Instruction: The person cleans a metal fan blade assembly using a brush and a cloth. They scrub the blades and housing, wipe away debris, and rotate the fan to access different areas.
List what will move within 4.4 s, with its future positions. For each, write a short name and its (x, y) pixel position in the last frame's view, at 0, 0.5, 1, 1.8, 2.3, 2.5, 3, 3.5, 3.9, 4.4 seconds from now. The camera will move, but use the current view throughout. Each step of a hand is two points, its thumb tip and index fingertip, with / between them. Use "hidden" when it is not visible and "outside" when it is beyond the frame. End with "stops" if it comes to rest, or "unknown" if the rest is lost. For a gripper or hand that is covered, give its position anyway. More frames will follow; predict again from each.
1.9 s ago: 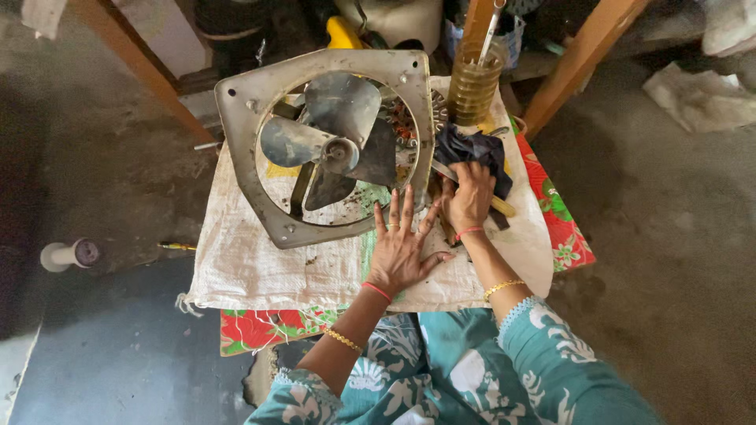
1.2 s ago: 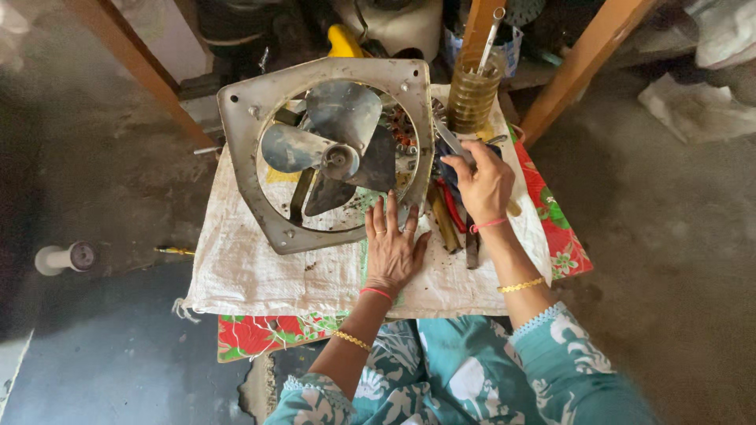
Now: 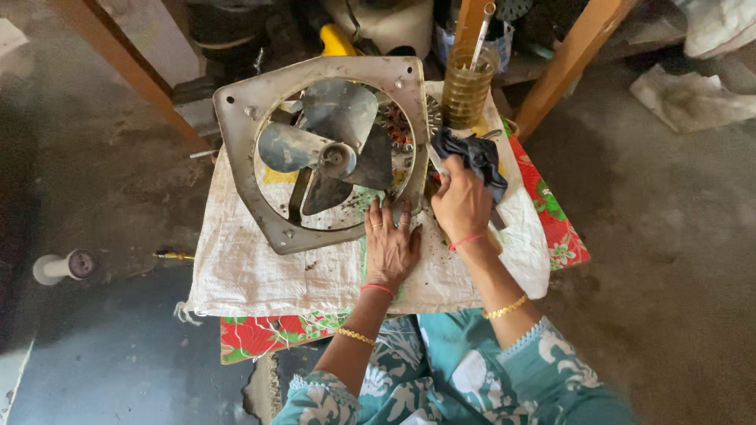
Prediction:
yellow-handled knife: (462, 195) (455, 207) (477, 184) (504, 134) (485, 152) (487, 152) (504, 148) (420, 195) (414, 199) (421, 182)
dark navy cloth: (475, 161) (475, 161) (475, 161) (475, 161) (475, 161) (475, 161) (475, 161) (475, 161) (483, 154) (489, 151)
left hand: (420, 226)/(406, 198) (418, 227)/(407, 199) (417, 228)/(405, 200) (414, 226)/(404, 198) (412, 226)/(403, 198) (412, 226)/(404, 198) (414, 224)/(403, 198) (423, 220)/(403, 181) (421, 204)/(416, 170) (431, 194)/(414, 157)
right hand: (445, 179)/(447, 167) (446, 187)/(449, 179) (458, 173)/(452, 153) (450, 135)/(445, 139) (432, 154)/(437, 160) (435, 151)/(440, 157) (448, 142)/(447, 128) (418, 176)/(421, 180) (465, 156)/(470, 159) (463, 171)/(467, 165)

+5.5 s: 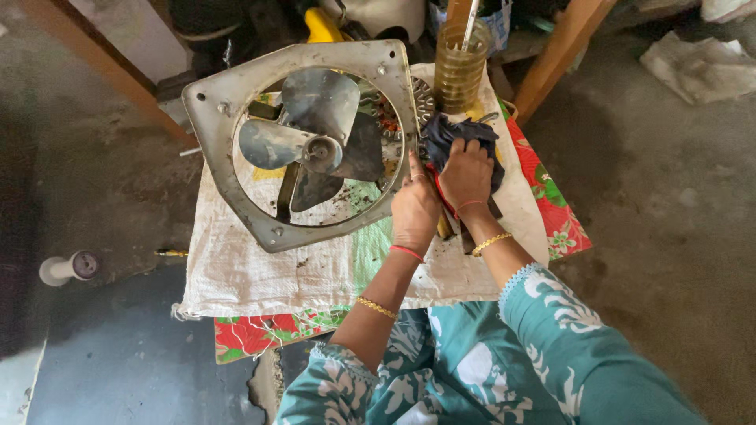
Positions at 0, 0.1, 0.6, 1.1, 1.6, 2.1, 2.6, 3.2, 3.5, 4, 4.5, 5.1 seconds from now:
yellow-handled knife: (412, 177) (412, 177) (404, 160) (405, 173) (403, 176) (412, 189) (407, 187) (404, 180) (402, 180) (405, 206) (439, 204) (440, 190)
dark navy cloth: (462, 145) (463, 145) (462, 147) (464, 148) (460, 147) (460, 147) (460, 146) (460, 146) (460, 145) (448, 162) stops
left hand: (430, 181)/(404, 149) (423, 185)/(404, 153) (413, 177)/(395, 134) (400, 186)/(400, 148) (404, 191)/(397, 148) (411, 204)/(410, 162) (412, 202)/(400, 161) (404, 198)/(400, 154) (400, 195)/(404, 151) (404, 178)/(408, 160) (389, 200)/(370, 174) (374, 208)/(363, 192)
right hand: (454, 158)/(458, 153) (453, 158)/(458, 153) (454, 161)/(460, 153) (452, 161)/(459, 153) (440, 163)/(457, 153) (449, 162)/(457, 153) (449, 161)/(457, 152) (435, 161)/(456, 152) (439, 162)/(456, 152) (411, 168)/(417, 164) (428, 162)/(434, 162) (423, 164)/(433, 156)

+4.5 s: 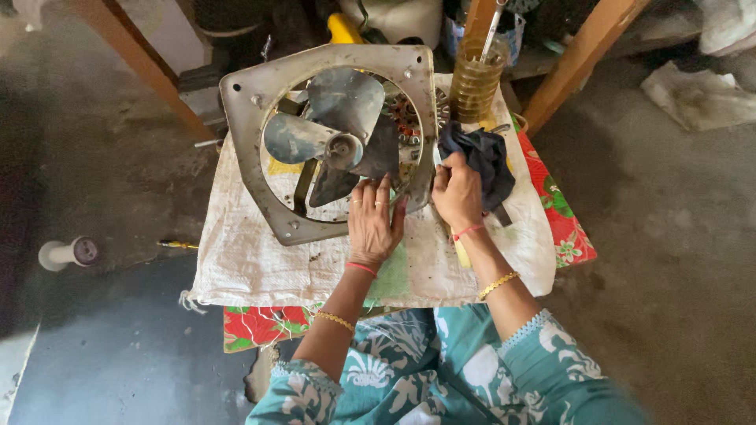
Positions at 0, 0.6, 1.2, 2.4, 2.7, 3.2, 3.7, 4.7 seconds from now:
yellow-handled knife: (450, 207) (452, 192) (435, 205) (511, 160) (498, 155) (493, 172) (500, 199) (563, 198)
dark navy cloth: (480, 163) (480, 163) (480, 163) (480, 163) (480, 163) (465, 159) (470, 178) (431, 198)
left hand: (403, 199)/(386, 172) (386, 206)/(376, 190) (383, 206)/(380, 199) stops
right hand: (442, 164)/(447, 164) (437, 166)/(447, 159) (427, 167)/(434, 163) (483, 135)/(482, 125) (471, 132)/(470, 127) (467, 158)/(464, 157) (472, 180)/(472, 182) (497, 175)/(490, 163)

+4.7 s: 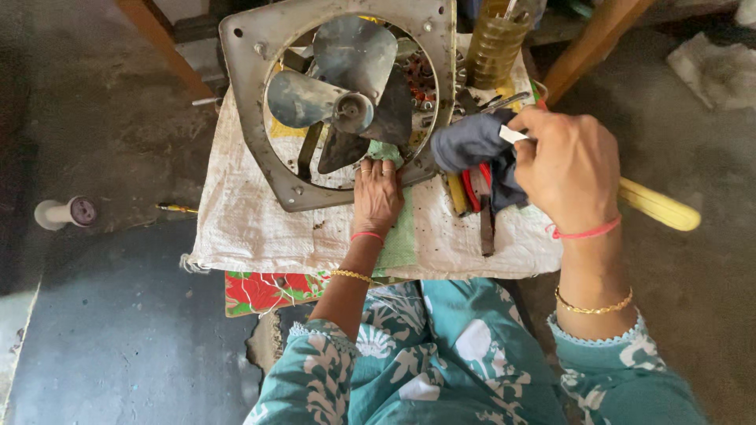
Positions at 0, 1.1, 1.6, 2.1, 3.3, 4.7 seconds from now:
yellow-handled knife: (594, 175) (443, 206) (401, 220) (398, 174) (414, 185) (425, 183)
dark navy cloth: (484, 151) (495, 162) (498, 134) (506, 132) stops
left hand: (398, 175)/(390, 170) (447, 177)/(439, 165) (415, 197)/(408, 185) (403, 166)/(403, 147) (423, 167)/(423, 160) (438, 167)/(414, 125)
right hand: (523, 147)/(517, 133) (448, 167)/(451, 149) (485, 127)/(485, 128) (484, 137)/(490, 134) stops

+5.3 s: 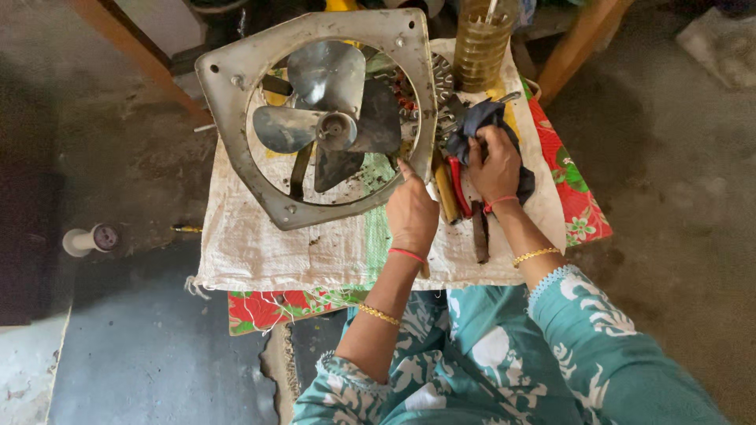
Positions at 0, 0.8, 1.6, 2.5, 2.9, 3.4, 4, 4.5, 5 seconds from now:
yellow-handled knife: (415, 213) (388, 201) (380, 220) (392, 208) (390, 194) (409, 200) (390, 207) (399, 201) (396, 193)
left hand: (430, 191)/(393, 159) (395, 202)/(378, 167) (384, 216)/(373, 187) (395, 206)/(385, 171) (402, 195)/(402, 187) (416, 189)/(402, 150) (396, 200)/(384, 173) (410, 190)/(404, 174) (402, 191)/(390, 152)

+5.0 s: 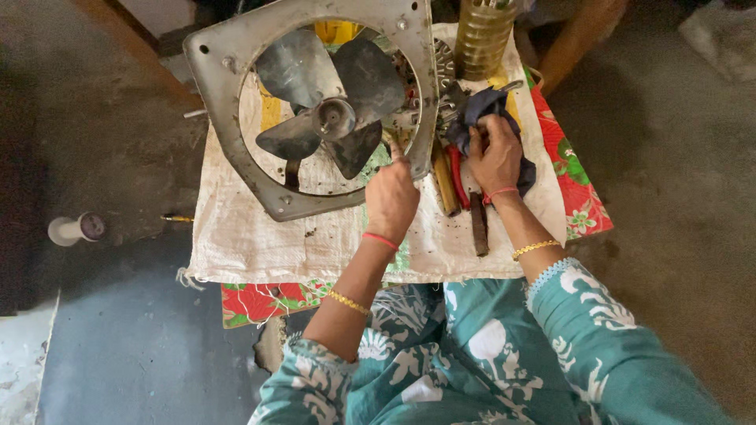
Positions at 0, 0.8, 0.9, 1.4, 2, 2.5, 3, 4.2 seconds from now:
yellow-handled knife: (395, 183) (380, 208) (378, 209) (383, 203) (380, 201) (350, 222) (367, 203) (373, 220)
left hand: (401, 182)/(388, 141) (387, 196)/(371, 173) (384, 201)/(370, 168) (388, 188)/(380, 176) (389, 189)/(391, 188) (365, 205)/(364, 207) (379, 194)/(381, 194) (386, 193)/(380, 165)

